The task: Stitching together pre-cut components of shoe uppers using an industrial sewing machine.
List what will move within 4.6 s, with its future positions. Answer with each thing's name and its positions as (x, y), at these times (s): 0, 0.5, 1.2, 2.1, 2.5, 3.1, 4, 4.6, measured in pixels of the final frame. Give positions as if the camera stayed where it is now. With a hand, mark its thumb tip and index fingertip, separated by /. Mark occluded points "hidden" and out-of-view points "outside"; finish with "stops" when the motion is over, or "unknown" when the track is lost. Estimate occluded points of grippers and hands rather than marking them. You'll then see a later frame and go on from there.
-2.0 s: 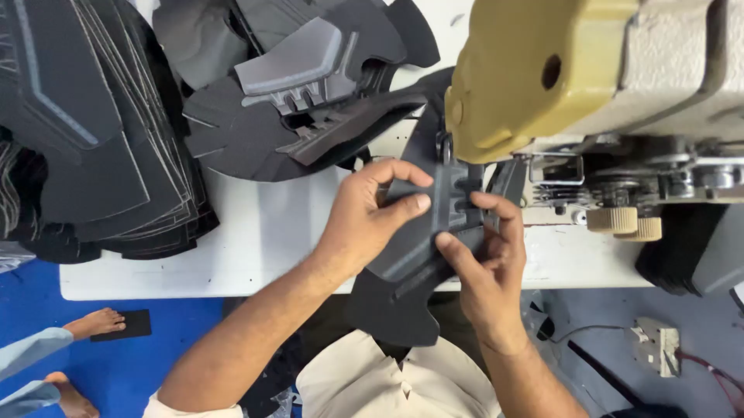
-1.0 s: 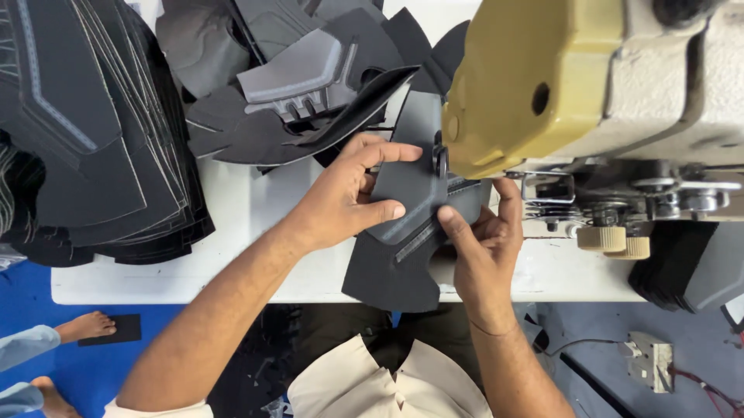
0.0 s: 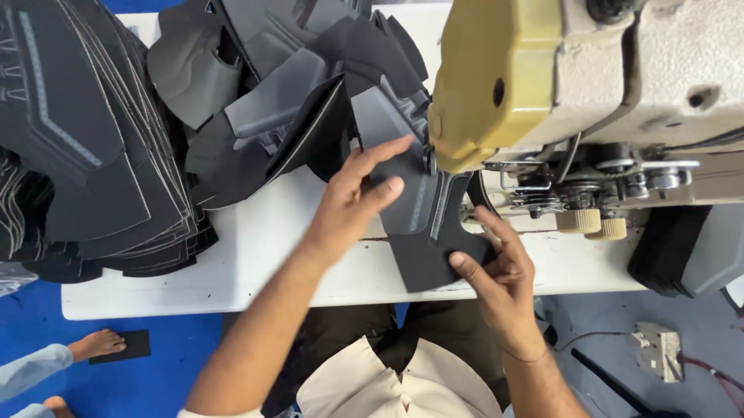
black shoe upper with grey panels: (413, 163) (405, 157) (400, 119) (391, 105) (360, 111) (346, 140) (360, 116) (360, 116)
black shoe upper with grey panels: (279, 128) (279, 128) (279, 128) (279, 128) (279, 128) (279, 128) (267, 288) (270, 148)
scissors with pale green handles: hidden hidden hidden hidden (470, 229) (470, 229) (368, 270) (399, 264)
left hand: (401, 186)/(405, 142) (399, 203)/(411, 139) (411, 180)/(408, 103) (410, 169)/(405, 108) (404, 171)/(376, 118) (423, 184)/(376, 148) (324, 243)/(256, 202) (300, 162)/(278, 137)
right hand: (455, 259)/(478, 211) (453, 269)/(464, 235) (466, 233)/(477, 203) (470, 218)/(485, 185) (489, 185)/(505, 162) (513, 155)/(516, 141) (405, 293)/(419, 256) (435, 282)/(435, 260)

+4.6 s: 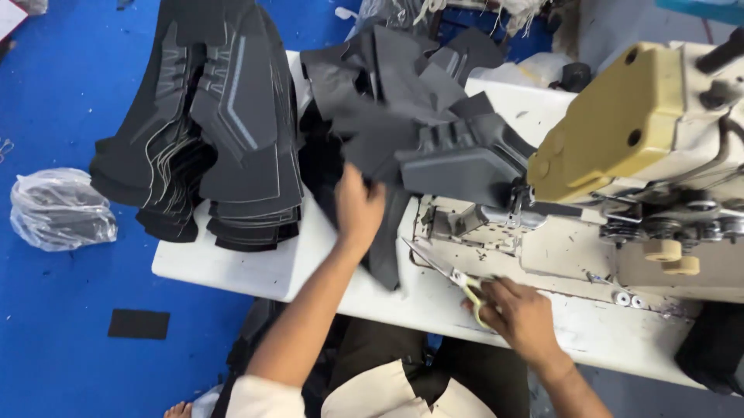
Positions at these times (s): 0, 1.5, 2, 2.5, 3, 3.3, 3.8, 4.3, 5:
black shoe upper with grey panels: hidden hidden (422, 291) (424, 297) (427, 303) (424, 296) (428, 300) (437, 314) (461, 267)
grey side panel: hidden outside (578, 328) (386, 317) (388, 310) (382, 307) (389, 316) (403, 334) (432, 271)
scissors with pale green handles: (459, 279) (518, 265) stops
right hand: (479, 311)/(482, 290) outside (666, 352)/(669, 358) (406, 331)/(405, 323) (477, 299)/(471, 291) (494, 310)/(485, 290) (411, 339)/(425, 282) (430, 364)/(451, 311) (444, 301)/(471, 275)

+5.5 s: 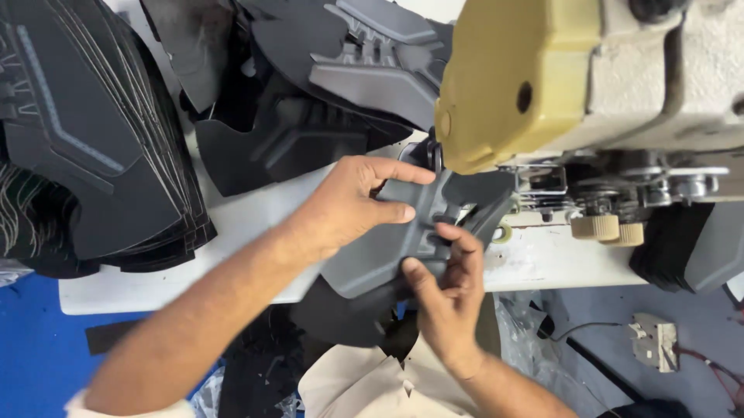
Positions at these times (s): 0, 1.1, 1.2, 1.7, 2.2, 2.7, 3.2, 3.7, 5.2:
black shoe upper with grey panels: (366, 56) (366, 56) (366, 56) (366, 56) (366, 56) (366, 56) (366, 56) (366, 56) (285, 80)
black shoe upper with grey panels: (407, 238) (430, 224) (431, 217) (428, 183) (427, 170) (424, 172) (430, 168) (417, 139) (338, 167)
grey side panel: (378, 244) (412, 230) (411, 226) (407, 183) (406, 166) (409, 174) (409, 173) (400, 142) (366, 186)
scissors with pale green handles: (500, 232) hidden hidden hidden hidden hidden hidden hidden (467, 232)
left hand: (410, 220)/(433, 185) (410, 250)/(425, 199) (411, 242)/(424, 193) (409, 202)/(419, 147) (414, 195)/(407, 139) (416, 190)/(397, 144) (421, 221)/(433, 140) (423, 191)/(428, 105) (343, 223)/(287, 197)
right hand: (411, 264)/(445, 227) (446, 250)/(476, 203) (446, 240)/(476, 192) (448, 208)/(483, 170) (457, 215)/(500, 167) (473, 250)/(527, 199) (459, 274)/(474, 236) (457, 244)/(472, 210) (509, 254)/(506, 234)

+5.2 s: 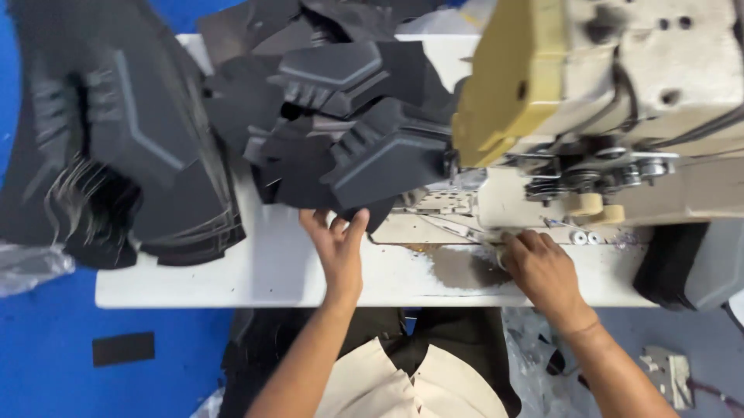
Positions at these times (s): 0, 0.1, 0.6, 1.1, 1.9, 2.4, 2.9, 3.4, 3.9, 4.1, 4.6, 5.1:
black shoe upper with grey panels: (320, 93) (309, 91) (310, 96) (291, 73) (309, 66) stops
black shoe upper with grey panels: hidden hidden hidden hidden hidden (257, 280) (403, 267) (385, 274) (383, 271) (385, 269) (382, 273) (385, 279)
grey side panel: hidden hidden hidden hidden hidden outside (594, 266) (346, 306) (342, 306) (343, 304) (341, 295) (348, 303)
scissors with pale green handles: (471, 236) (472, 251) (398, 222) (457, 239) (485, 219) stops
left hand: (360, 217)/(312, 194) (351, 207)/(295, 184) (349, 220)/(293, 187) (306, 186)/(259, 166) unknown
right hand: (510, 256)/(507, 238) (502, 281)/(508, 273) (417, 252)/(425, 224) (485, 261)/(486, 241) (648, 281)/(662, 269) (737, 270)/outside (584, 292)/(593, 299) (366, 311)/(366, 301) (362, 310)/(364, 298) (362, 309)/(365, 296) (475, 260)/(466, 249) (369, 321)/(371, 264)

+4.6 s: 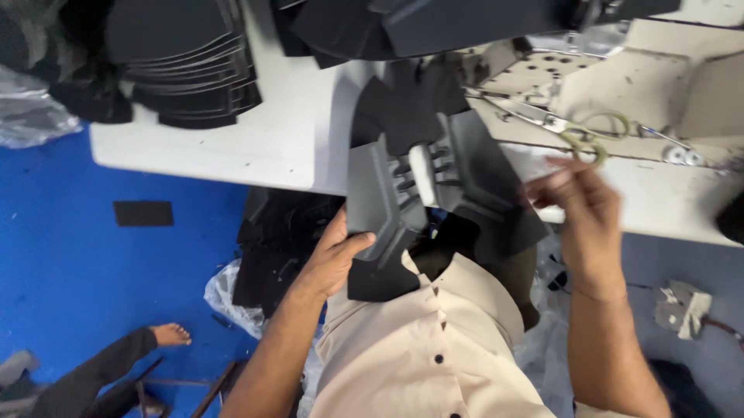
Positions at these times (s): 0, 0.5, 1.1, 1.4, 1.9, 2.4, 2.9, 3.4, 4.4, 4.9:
black shoe upper with grey panels: (424, 180) (424, 189) (502, 208) (585, 176) (559, 26) outside outside outside outside outside
grey side panel: (372, 197) (377, 209) (444, 226) (521, 191) (490, 56) (581, 37) (601, 28) outside outside outside
left hand: (373, 239)/(369, 192) (382, 250)/(381, 202) (448, 222)/(456, 187) (508, 193)/(540, 155) (491, 104)/(545, 68) (543, 89)/(577, 32) (514, 117)/(545, 67) (521, 92)/(560, 19) (542, 41)/outside (555, 55)/outside
right hand: (554, 176)/(543, 162) (407, 231)/(419, 165) (455, 254)/(480, 203) (494, 234)/(533, 199) (460, 154)/(504, 119) (534, 146)/(593, 94) (548, 133)/(615, 67) (569, 94)/(639, 30) (571, 134)/(643, 64) (567, 156)/(597, 123)

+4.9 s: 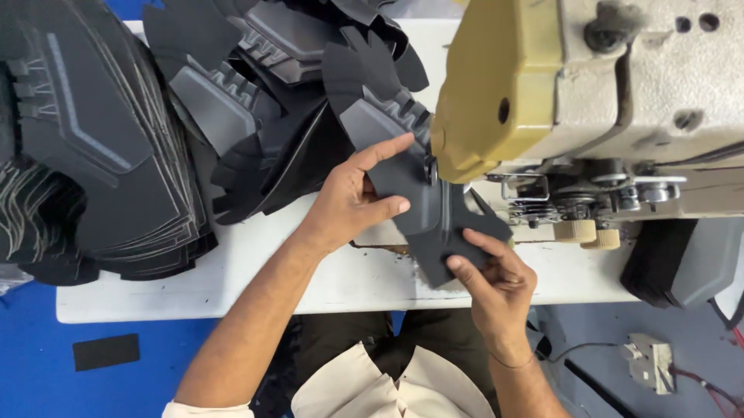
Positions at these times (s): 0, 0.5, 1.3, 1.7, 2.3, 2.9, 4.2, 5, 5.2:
black shoe upper with grey panels: (285, 157) (285, 157) (285, 157) (285, 157) (318, 293) (278, 200) (200, 97) (200, 97) hidden
black shoe upper with grey panels: (407, 157) (391, 136) (326, 178) (311, 187) stops
grey side panel: (392, 165) (376, 144) (353, 207) (346, 211) stops
scissors with pale green handles: (470, 243) (470, 243) (470, 243) (467, 237) (425, 296) (407, 277) (453, 252) stops
left hand: (406, 207)/(410, 140) (397, 177)/(388, 113) (388, 213)/(356, 174) (345, 302)/(317, 282) (337, 260)/(299, 223) (300, 208)/(279, 213) (93, 143)/(61, 128) unknown
right hand: (452, 262)/(467, 234) (456, 222)/(470, 198) (485, 172)/(503, 157) (501, 241)/(498, 220) (438, 331)/(451, 289) (445, 296)/(444, 274) (700, 280)/(709, 279) unknown

